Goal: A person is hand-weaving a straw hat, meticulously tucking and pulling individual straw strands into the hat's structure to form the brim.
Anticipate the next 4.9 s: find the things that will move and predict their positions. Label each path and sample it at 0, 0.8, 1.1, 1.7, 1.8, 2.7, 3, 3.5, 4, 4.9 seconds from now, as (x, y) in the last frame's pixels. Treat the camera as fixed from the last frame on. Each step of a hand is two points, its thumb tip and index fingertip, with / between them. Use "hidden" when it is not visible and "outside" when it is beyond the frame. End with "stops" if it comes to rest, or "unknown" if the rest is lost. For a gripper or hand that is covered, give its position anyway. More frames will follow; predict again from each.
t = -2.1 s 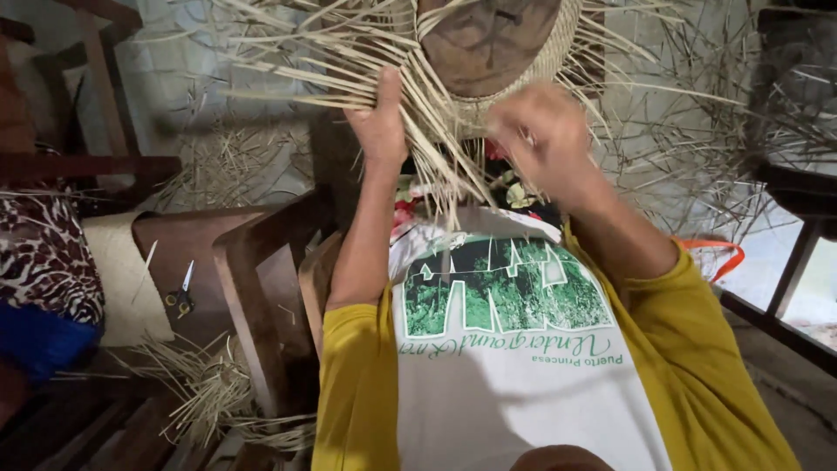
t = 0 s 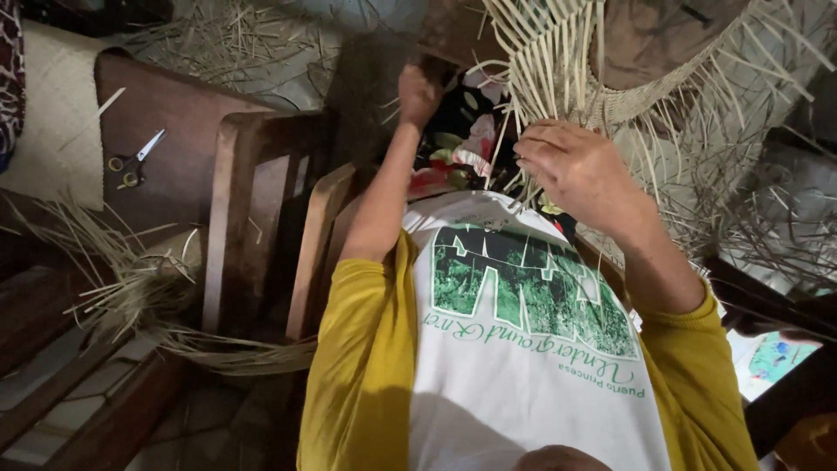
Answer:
long thin straw strand: hidden hidden (397, 169) (477, 172) (476, 171) (573, 158) (570, 152) (574, 149) (573, 136) (564, 133)
left hand: (436, 78)/(427, 91) (445, 78)/(438, 93) (463, 184)/(461, 188) (491, 144)/(495, 148) (471, 126)/(476, 132) (559, 160)/(541, 138) (550, 157)/(556, 155) (553, 170)/(560, 169) (552, 158)/(551, 152) (553, 147)/(551, 141)
right hand: (523, 159)/(514, 149) (542, 137)/(531, 130) (502, 263)/(479, 260) (552, 231)/(553, 234) (561, 245)/(556, 238) (580, 163)/(582, 162) (562, 186)/(566, 158) (606, 159)/(584, 149) (597, 152)/(596, 122) (556, 140)/(566, 142)

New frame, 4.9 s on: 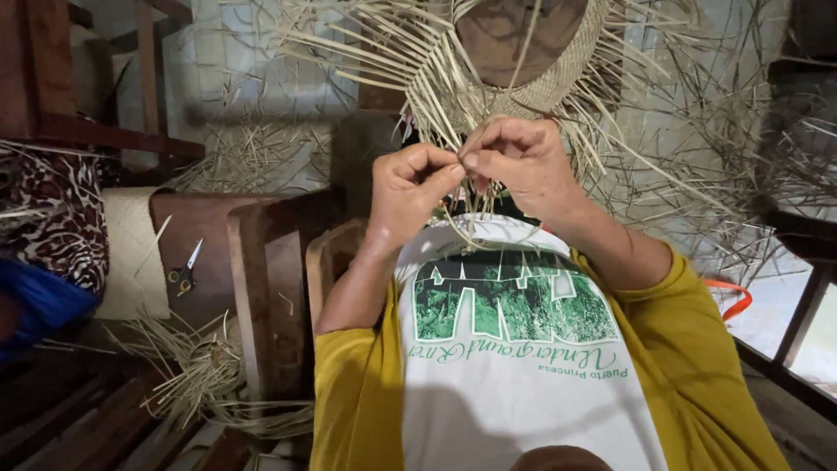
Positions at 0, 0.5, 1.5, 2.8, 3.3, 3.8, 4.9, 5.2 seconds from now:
long thin straw strand: (468, 152) (481, 132) (480, 110) (500, 117) (389, 135) (409, 153) (423, 152) (450, 164)
left hand: (465, 166)/(462, 161) (476, 167)/(476, 175) (455, 161)/(450, 145) (430, 241)/(429, 249) (386, 131)/(373, 127) (398, 164)/(386, 177) (370, 128)/(372, 137) (452, 171)/(441, 161)
right hand: (461, 160)/(472, 159) (478, 123)/(488, 126) (460, 130)/(459, 128) unknown

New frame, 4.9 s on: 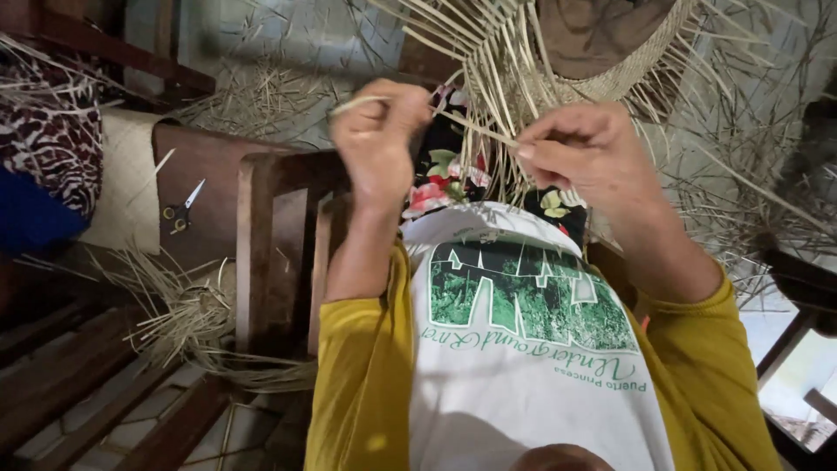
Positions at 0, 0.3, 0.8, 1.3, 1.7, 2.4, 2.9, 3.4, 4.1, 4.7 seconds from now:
long thin straw strand: (481, 131) (506, 148) (574, 170) (523, 146) (532, 148) (556, 118) (520, 137) (536, 152) (552, 164) (563, 142)
left hand: (429, 94)/(429, 104) (506, 156)/(497, 144) (514, 185)/(517, 184) (515, 162)/(517, 158) (521, 158)/(530, 159) (527, 177)/(531, 182) (529, 121)/(521, 122) (535, 153)/(531, 146) (549, 161)/(558, 148) (555, 154)/(555, 154)
right hand: (517, 153)/(517, 148) (506, 155)/(506, 148) (613, 142)/(579, 122) (523, 156)/(528, 156) (532, 141)/(530, 146) (571, 101)/(571, 106) (523, 154)/(528, 167) (539, 157)/(544, 177) (553, 176)/(561, 182) (568, 139)/(575, 141)

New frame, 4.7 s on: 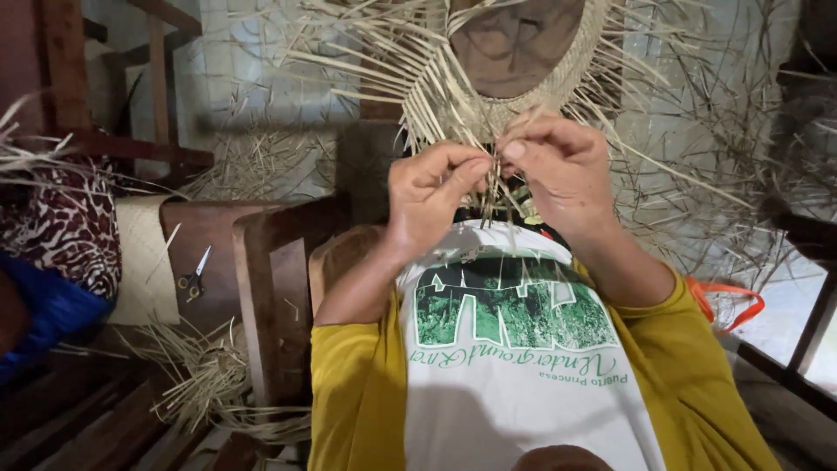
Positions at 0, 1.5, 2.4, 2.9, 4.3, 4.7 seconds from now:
long thin straw strand: (497, 152) (475, 148) (483, 133) (430, 160) (509, 126) (509, 113)
left hand: (492, 164)/(493, 164) (449, 184)/(460, 189) (448, 184)/(448, 191) (420, 194)/(425, 198) (361, 151)/(366, 161) (294, 163)/(300, 159)
right hand: (500, 148)/(507, 148) (467, 172)/(466, 168) (519, 84)/(509, 87) unknown

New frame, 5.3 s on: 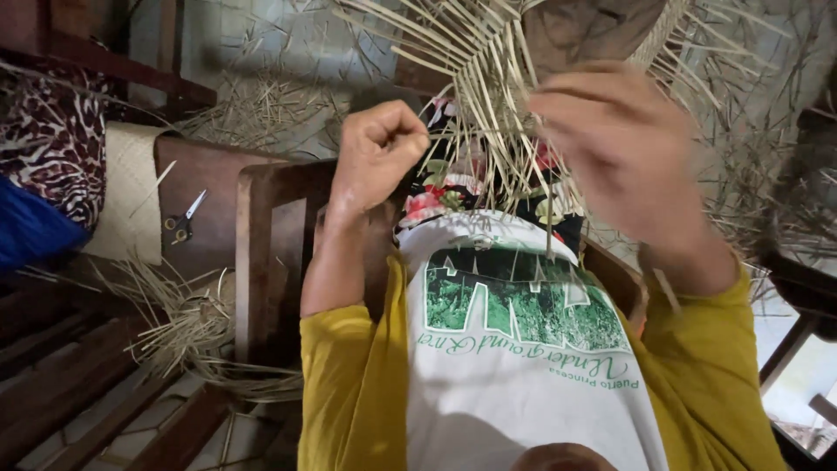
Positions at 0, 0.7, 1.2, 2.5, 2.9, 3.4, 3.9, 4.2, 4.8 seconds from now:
long thin straw strand: (484, 132) (487, 150) (483, 153) (517, 146) (484, 146) (465, 135) (485, 145) (462, 147) (501, 192)
left hand: (418, 139)/(417, 152) (478, 153)/(471, 144) (461, 146)/(458, 160) (251, 105)/(243, 104) (482, 155)/(469, 136) (336, 99)/(359, 126) (487, 153)/(489, 142) (400, 113)/(411, 127) (238, 55)/(244, 49)
right hand: (549, 123)/(537, 110) (496, 162)/(496, 159) (494, 159)/(491, 166) (515, 140)/(510, 148) (480, 155)/(490, 164) (506, 156)/(507, 163) (496, 150)/(502, 169) (496, 167)/(494, 179) (540, 193)/(532, 201)

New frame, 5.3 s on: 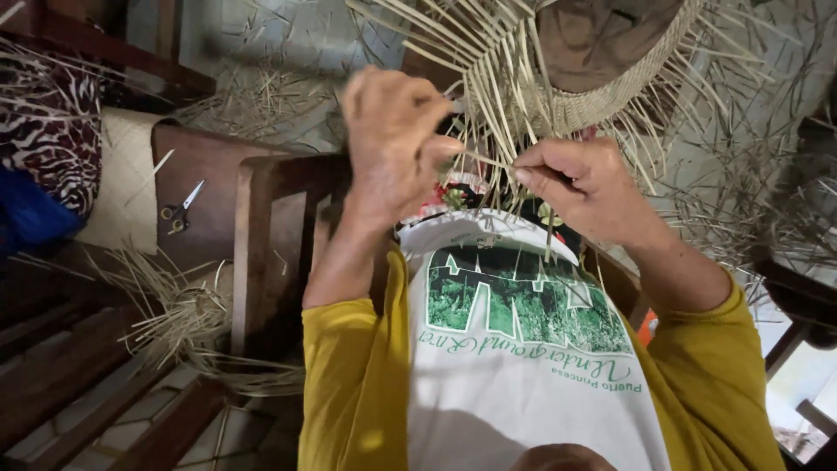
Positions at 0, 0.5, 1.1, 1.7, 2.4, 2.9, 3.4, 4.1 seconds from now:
long thin straw strand: (490, 161) (485, 159) (456, 150) (492, 122) (486, 121) (448, 119) (521, 121) (470, 129)
left hand: (451, 148)/(455, 106) (455, 113)/(456, 137) (416, 107)/(424, 117) (481, 131)/(489, 115) (386, 68)/(395, 69) (264, 61)/(279, 60) (516, 133)/(528, 134) (370, 74)/(382, 83)
right hand: (518, 173)/(515, 180) (511, 167)/(514, 179) (485, 153)/(479, 161) (514, 117)/(505, 139) (551, 156)/(542, 166) (594, 175)/(581, 183) (531, 130)/(528, 145) (534, 168)/(529, 186)

